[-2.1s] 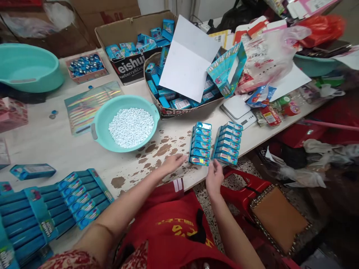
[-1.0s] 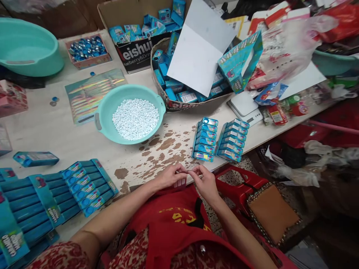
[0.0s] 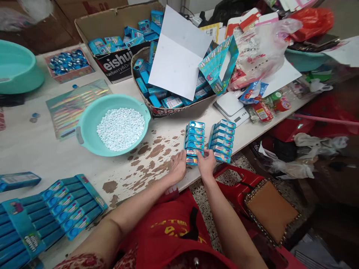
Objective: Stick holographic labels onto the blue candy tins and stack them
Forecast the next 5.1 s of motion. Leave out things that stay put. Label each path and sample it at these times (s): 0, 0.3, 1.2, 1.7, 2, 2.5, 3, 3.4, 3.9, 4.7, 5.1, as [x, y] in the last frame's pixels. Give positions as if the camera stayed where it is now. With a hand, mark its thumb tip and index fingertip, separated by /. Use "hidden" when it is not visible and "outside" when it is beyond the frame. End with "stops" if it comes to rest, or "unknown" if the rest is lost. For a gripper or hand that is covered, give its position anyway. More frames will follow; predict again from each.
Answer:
holographic label sheet: [167, 193] [167, 193] [151, 196] [155, 192] [155, 192] [155, 192] [151, 191] [150, 191] [155, 193] [155, 193] [148, 196]
holographic label: hidden hidden [163, 184] [190, 147] [192, 143] hidden hidden hidden hidden hidden hidden
left hand: [185, 164]/[188, 153] [162, 184]/[160, 182] [160, 179]/[162, 172] [185, 145]/[187, 144] [182, 144]/[184, 140] [167, 171]/[167, 167] [148, 186]/[147, 190] [150, 179]/[152, 179] [182, 149]/[183, 150] [186, 150]/[188, 141] [145, 191]/[145, 192]
right hand: [198, 149]/[202, 150] [188, 167]/[189, 160] [168, 184]/[170, 187] [195, 146]/[196, 148] [198, 142]/[203, 141] [198, 151]/[199, 147] [157, 193]/[150, 187] [162, 188]/[161, 191] [193, 147]/[195, 149] [201, 135]/[205, 134] [161, 178]/[158, 173]

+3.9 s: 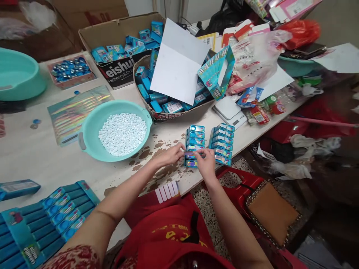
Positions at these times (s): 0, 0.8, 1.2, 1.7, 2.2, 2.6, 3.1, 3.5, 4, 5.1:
holographic label: hidden hidden hidden hidden [172, 182] [192, 136] [194, 140] hidden hidden hidden
left hand: [184, 154]/[186, 154] [188, 154]/[190, 145] [148, 197]/[148, 197] [147, 192]/[146, 196] [170, 183]/[169, 184] [189, 136]/[189, 135] [188, 134]/[187, 130] [160, 183]/[159, 179] [143, 194]/[141, 200] [187, 129]/[188, 127]
right hand: [195, 151]/[197, 153] [202, 139]/[206, 138] [165, 183]/[161, 178] [156, 198]/[154, 195] [176, 178]/[177, 181] [197, 136]/[198, 138] [199, 132]/[206, 132] [192, 154]/[192, 151] [150, 199]/[145, 193] [197, 129]/[198, 131]

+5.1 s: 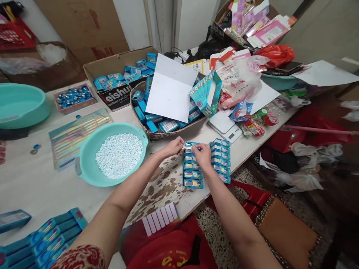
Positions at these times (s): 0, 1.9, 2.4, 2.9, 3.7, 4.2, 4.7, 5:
display tray of blue candy tins: [59, 239] [59, 239] [60, 257] [68, 251] [132, 205] [181, 174] [183, 168] [183, 168]
left hand: [182, 148]/[183, 146] [190, 181]/[186, 168] [39, 259]/[20, 268] [49, 253]/[65, 245] [124, 201]/[137, 194] [172, 167]/[174, 166] [179, 155]/[175, 150] [187, 160]/[182, 146]

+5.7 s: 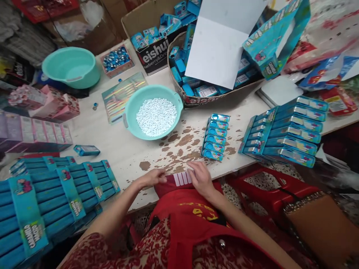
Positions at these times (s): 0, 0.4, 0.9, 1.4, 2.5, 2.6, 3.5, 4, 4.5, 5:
holographic label sheet: [177, 181] [179, 176] [179, 176] [180, 177] [182, 176] [182, 176] [179, 176] stops
holographic label: hidden hidden hidden hidden hidden hidden hidden hidden [190, 162] [209, 145]
left hand: [169, 179]/[169, 177] [164, 176]/[164, 178] [165, 173]/[165, 176] [165, 173]/[165, 175] [203, 150]/[205, 149] [201, 150]/[203, 148] [163, 176]/[161, 178] [163, 173]/[163, 175] [188, 162]/[187, 166] [204, 143]/[206, 140]
right hand: [191, 170]/[186, 163] [171, 180]/[166, 172] [172, 176]/[170, 172] [171, 175]/[171, 173] [215, 152]/[217, 155] [216, 153]/[222, 154] [167, 177]/[164, 170] [167, 176]/[167, 177] [193, 159]/[193, 160] [216, 145]/[220, 146]

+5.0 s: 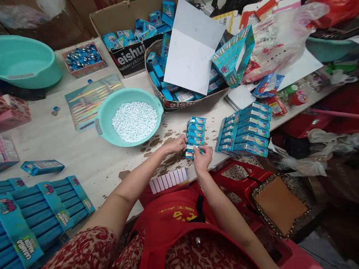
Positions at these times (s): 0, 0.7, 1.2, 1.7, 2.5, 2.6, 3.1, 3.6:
holographic label: hidden hidden hidden [160, 174] [193, 142] hidden hidden hidden
left hand: [186, 146]/[188, 143] [154, 177]/[154, 171] [141, 185]/[141, 188] [156, 176]/[157, 172] [181, 144]/[182, 142] [178, 143]/[179, 142] [171, 140]/[172, 139] [174, 147]/[172, 147]
right hand: [197, 147]/[200, 147] [182, 158]/[184, 154] [148, 190]/[144, 187] [161, 173]/[163, 175] [201, 140]/[203, 141] [202, 140]/[205, 141] [189, 149]/[188, 146] [179, 149]/[181, 147]

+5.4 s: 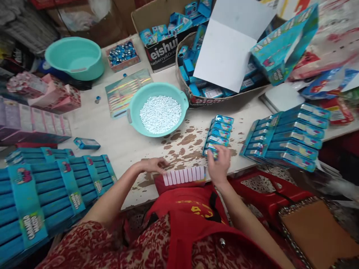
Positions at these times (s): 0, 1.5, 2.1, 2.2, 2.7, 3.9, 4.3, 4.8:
holographic label: hidden [209, 138] [215, 130] hidden hidden hidden hidden hidden
holographic label: hidden hidden hidden hidden hidden [183, 156] [217, 124] [219, 125]
left hand: [167, 172]/[169, 167] [205, 137]/[206, 136] [208, 134]/[209, 130] unknown
right hand: [210, 150]/[211, 145] [214, 137]/[214, 140] [223, 129]/[229, 131] [224, 130]/[229, 132] [162, 172]/[158, 167] [186, 153]/[190, 156] [224, 124]/[225, 127] [229, 123]/[231, 125]

